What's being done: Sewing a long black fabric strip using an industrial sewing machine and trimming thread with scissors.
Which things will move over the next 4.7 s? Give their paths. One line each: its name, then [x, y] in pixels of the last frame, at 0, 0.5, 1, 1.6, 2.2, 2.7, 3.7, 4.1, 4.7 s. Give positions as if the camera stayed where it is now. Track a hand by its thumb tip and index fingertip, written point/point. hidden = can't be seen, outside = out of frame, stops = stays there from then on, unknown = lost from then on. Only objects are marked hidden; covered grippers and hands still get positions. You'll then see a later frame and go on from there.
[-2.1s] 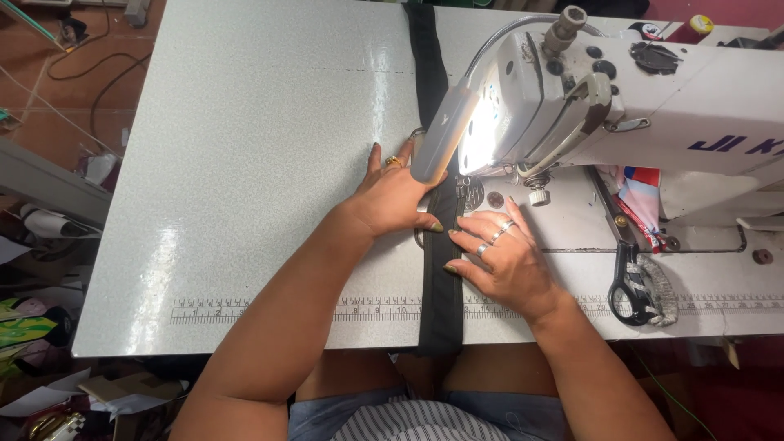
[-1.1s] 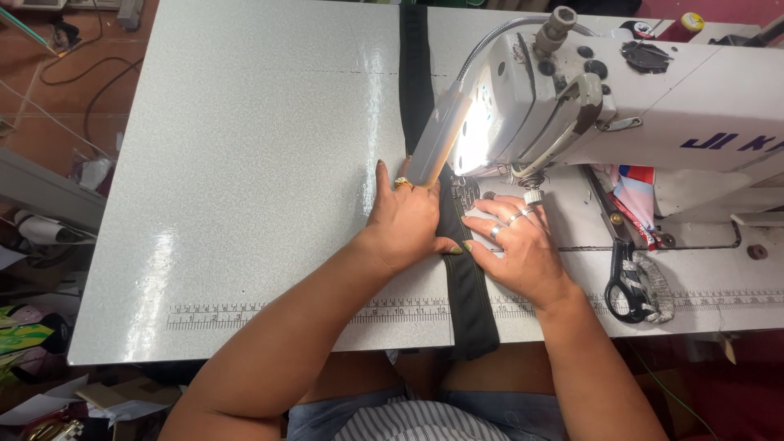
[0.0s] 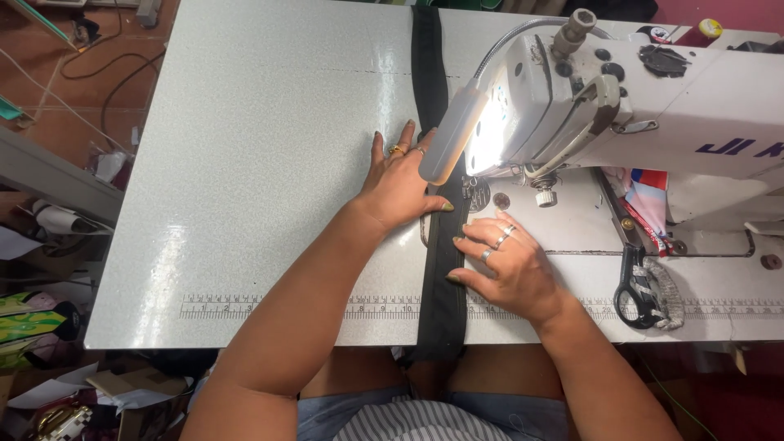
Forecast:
long black fabric strip: [450, 214] [449, 214] [461, 212] [460, 210] [450, 200] [452, 216] [461, 209] [453, 199] [440, 98]
left hand: [454, 207]/[431, 132] [454, 233]/[451, 204] [463, 249]/[451, 191] [469, 241]/[445, 182] [449, 212]/[437, 140] [452, 226]/[458, 197] [472, 243]/[440, 187] [456, 217]/[441, 160] [450, 227]/[452, 199]
right hand: [450, 275]/[459, 248] [447, 271]/[457, 247] [471, 255]/[474, 239] [489, 239]/[482, 231] [452, 265]/[459, 246] [455, 251]/[463, 231] [488, 240]/[485, 219] [468, 254]/[468, 232] [450, 258]/[461, 222]

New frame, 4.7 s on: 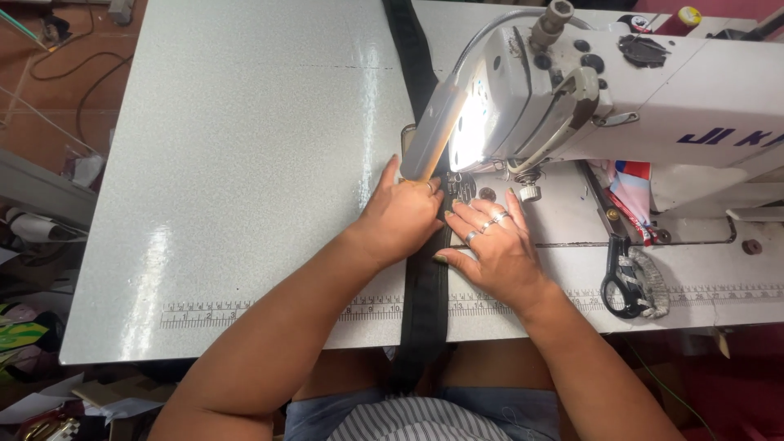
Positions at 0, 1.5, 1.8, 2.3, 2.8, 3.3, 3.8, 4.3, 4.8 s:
long black fabric strip: [423, 92] [406, 112] [411, 99] [417, 91] [411, 89] [402, 87] [407, 82] [416, 74] [406, 80]
left hand: [437, 223]/[438, 195] [458, 228]/[414, 171] [441, 204]/[413, 140] [434, 217]/[439, 191] [448, 239]/[435, 179] [457, 228]/[422, 179] [437, 195]/[417, 137] [432, 222]/[434, 185] [442, 229]/[427, 176]
right hand: [437, 255]/[448, 218] [471, 239]/[469, 230] [445, 258]/[448, 236] [439, 257]/[444, 226] [458, 241]/[462, 225] [477, 234]/[469, 215] [439, 256]/[446, 229] [426, 267]/[438, 232] [456, 241]/[461, 224]

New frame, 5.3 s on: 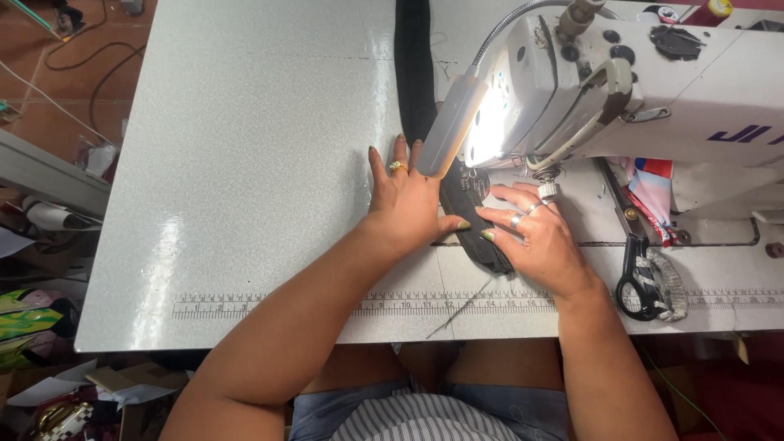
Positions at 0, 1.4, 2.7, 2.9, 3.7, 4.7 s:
long black fabric strip: [413, 69] [425, 65] [419, 60] [420, 58] [408, 46] [329, 50]
left hand: [468, 226]/[431, 164] [462, 227]/[438, 180] [443, 175]/[432, 138] [444, 184]/[453, 153] [440, 160]/[427, 138] [313, 146]/[308, 153]
right hand: [486, 230]/[480, 214] [467, 228]/[473, 215] [486, 223]/[478, 212] [484, 223]/[478, 215] [528, 217]/[527, 201] [643, 298]/[654, 245]

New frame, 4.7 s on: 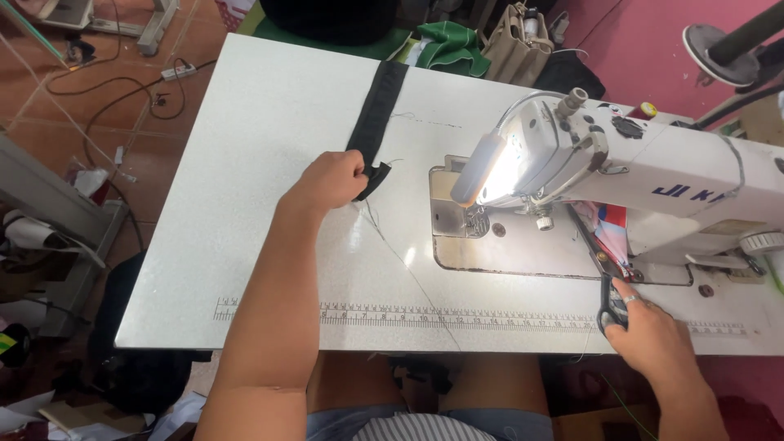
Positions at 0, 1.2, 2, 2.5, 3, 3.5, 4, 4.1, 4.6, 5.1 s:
long black fabric strip: [380, 108] [386, 212] [383, 272] [384, 356] [365, 371] [425, 378] [455, 351] [478, 349] [504, 332] [468, 365]
left hand: [353, 180]/[351, 184] [392, 262]/[385, 257] [363, 380]/[371, 380] [388, 354]/[408, 334] [331, 346]/[342, 297] [440, 368]/[435, 307] [397, 299]/[414, 289] [410, 299]/[426, 287] [440, 280]/[466, 246] [468, 326]/[442, 260]
right hand: [615, 323]/[620, 280] [538, 291]/[538, 275] [411, 392]/[384, 386] [445, 356]/[439, 352] [453, 409]/[450, 411] [417, 413]/[450, 318] [493, 374]/[486, 366] [495, 372]/[483, 363] [508, 373]/[504, 348] [494, 407]/[482, 409]

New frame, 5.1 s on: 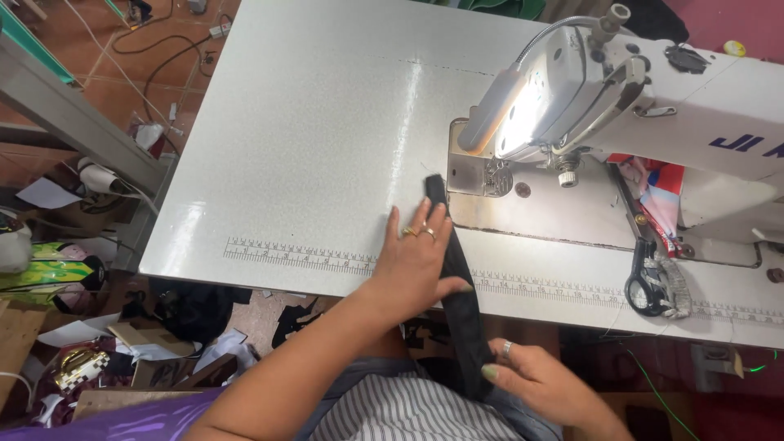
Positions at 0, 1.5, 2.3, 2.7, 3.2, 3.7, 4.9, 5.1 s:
long black fabric strip: [466, 325] [474, 269] [500, 270] [499, 275] [500, 276] [474, 271] [495, 277] [508, 283]
left hand: [470, 287]/[450, 217] [472, 191]/[469, 196] [498, 237]/[480, 178] [495, 231]/[481, 173] [492, 236]/[484, 192] [470, 241]/[480, 181] [489, 235]/[480, 188] [510, 267]/[497, 220]
right hand: [487, 368]/[477, 369] [483, 245]/[479, 229] [505, 234]/[498, 215] [504, 235]/[498, 217] [505, 233]/[498, 216] [483, 245]/[483, 220] [503, 235]/[495, 212] [511, 228]/[501, 209]

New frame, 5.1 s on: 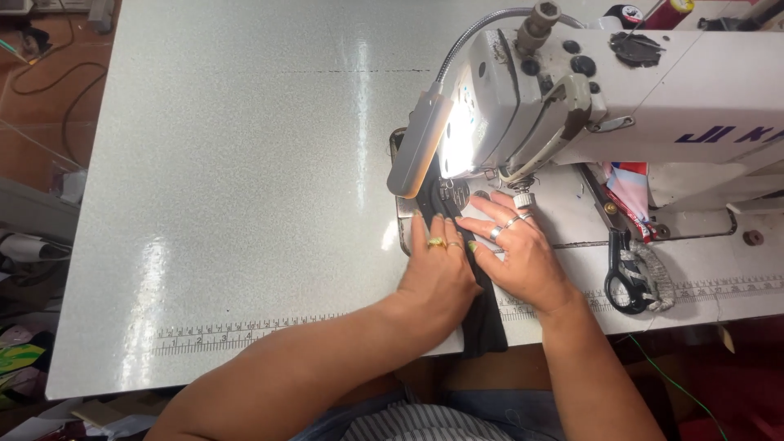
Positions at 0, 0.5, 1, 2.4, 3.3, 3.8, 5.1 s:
long black fabric strip: [483, 306] [444, 303] [434, 305] [440, 296] [434, 283] [468, 282] [420, 270]
left hand: [482, 286]/[460, 237] [434, 278]/[428, 224] [426, 260]/[423, 206] [442, 280]/[433, 201] [437, 258]/[431, 192] [456, 264]/[437, 199] [420, 255]/[422, 188]
right hand: [475, 244]/[461, 225] [453, 260]/[450, 241] [433, 276]/[431, 256] [456, 258]/[457, 241] [448, 267]/[450, 254] [472, 246]/[465, 235] [429, 286]/[432, 246]

